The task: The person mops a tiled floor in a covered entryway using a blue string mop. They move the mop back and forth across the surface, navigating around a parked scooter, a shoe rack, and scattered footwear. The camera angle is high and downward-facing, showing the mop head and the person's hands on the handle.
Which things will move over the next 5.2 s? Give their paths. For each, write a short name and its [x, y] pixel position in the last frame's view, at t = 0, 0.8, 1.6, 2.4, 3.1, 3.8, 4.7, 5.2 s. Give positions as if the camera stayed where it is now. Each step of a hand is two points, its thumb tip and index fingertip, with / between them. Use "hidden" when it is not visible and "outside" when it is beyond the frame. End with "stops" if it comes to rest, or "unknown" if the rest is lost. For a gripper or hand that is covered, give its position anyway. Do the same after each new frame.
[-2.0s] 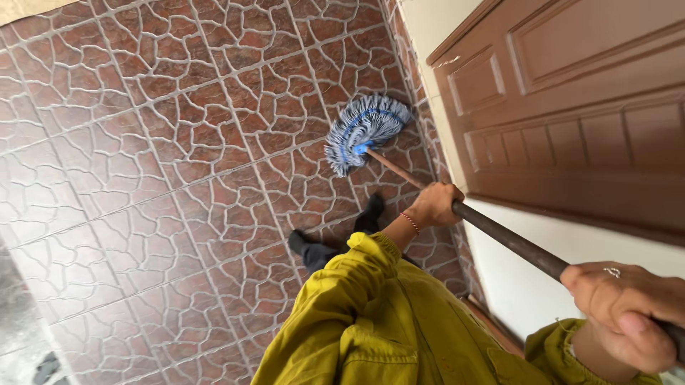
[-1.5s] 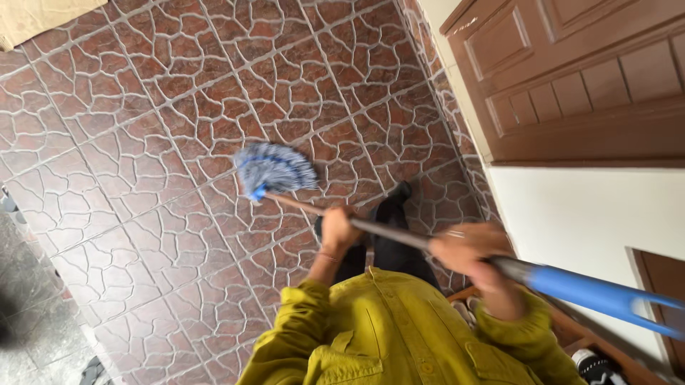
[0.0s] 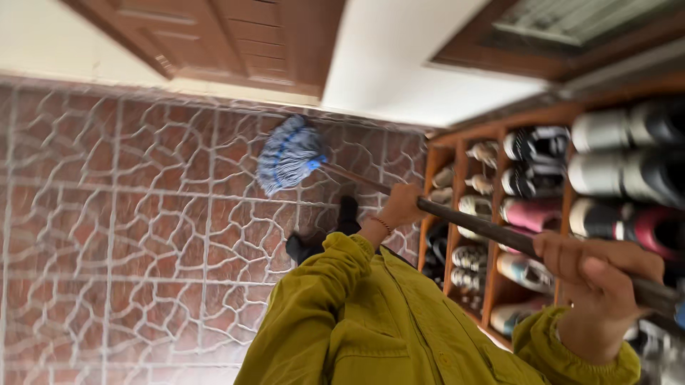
blue string mop with long handle: [380, 188] [378, 251] [379, 298] [402, 371] [285, 366] outside outside outside
left hand: [426, 212]/[423, 208] [407, 293]/[399, 282] [391, 302]/[383, 295] outside/[408, 382] [303, 334]/[299, 333] outside outside outside
right hand: [592, 268]/[592, 282] outside outside outside outside outside outside outside

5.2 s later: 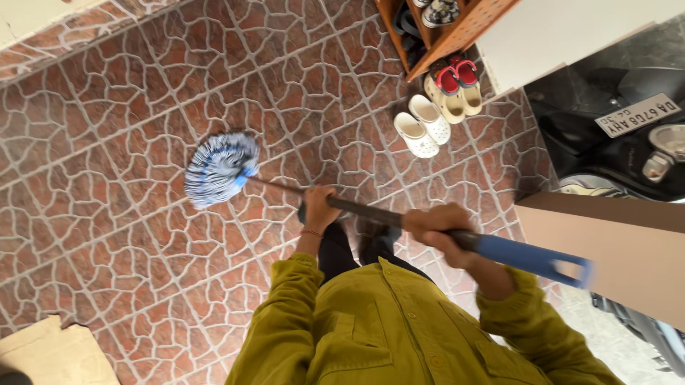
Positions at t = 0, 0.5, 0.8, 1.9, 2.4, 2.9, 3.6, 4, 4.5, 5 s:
blue string mop with long handle: [296, 190] [453, 209] [428, 231] [322, 327] [529, 354] [603, 319] [606, 288] outside outside [515, 367]
left hand: [342, 197]/[334, 202] [491, 232]/[483, 230] [472, 248]/[464, 247] [354, 302]/[347, 305] [537, 355]/[526, 354] [551, 341]/[550, 333] [520, 295]/[523, 286] [499, 379]/[504, 372] outside [448, 364]/[447, 351]
right hand: [427, 235]/[420, 230] outside [679, 350]/[678, 360] outside outside outside outside outside outside outside

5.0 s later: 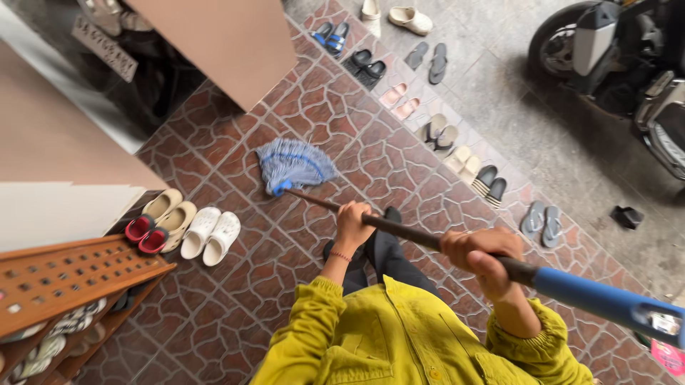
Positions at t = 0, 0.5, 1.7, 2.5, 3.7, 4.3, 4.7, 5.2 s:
blue string mop with long handle: [330, 206] [342, 242] [414, 306] [427, 337] [509, 375] outside outside [640, 371]
left hand: [378, 215]/[366, 220] [381, 241]/[368, 246] [459, 293]/[448, 296] [454, 306]/[442, 312] [535, 365]/[528, 365] outside outside [623, 353]/[617, 352]
right hand: [479, 256]/[485, 273] [486, 325]/[503, 326] outside outside outside outside outside outside

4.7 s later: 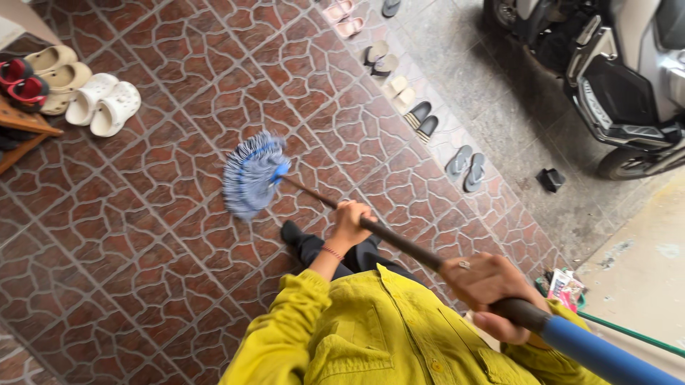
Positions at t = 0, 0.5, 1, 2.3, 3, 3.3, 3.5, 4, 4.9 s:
blue string mop with long handle: [329, 202] [443, 177] [400, 241] [461, 303] [511, 315] [472, 382] outside outside outside
left hand: [377, 218]/[364, 223] [462, 208]/[455, 205] [435, 260]/[427, 258] [483, 291]/[469, 293] [516, 305]/[514, 305] [490, 356]/[480, 359] [442, 382]/outside [444, 360]/[436, 367] outside
right hand: [483, 320]/[502, 314] [557, 300]/[563, 312] outside outside outside outside outside outside outside

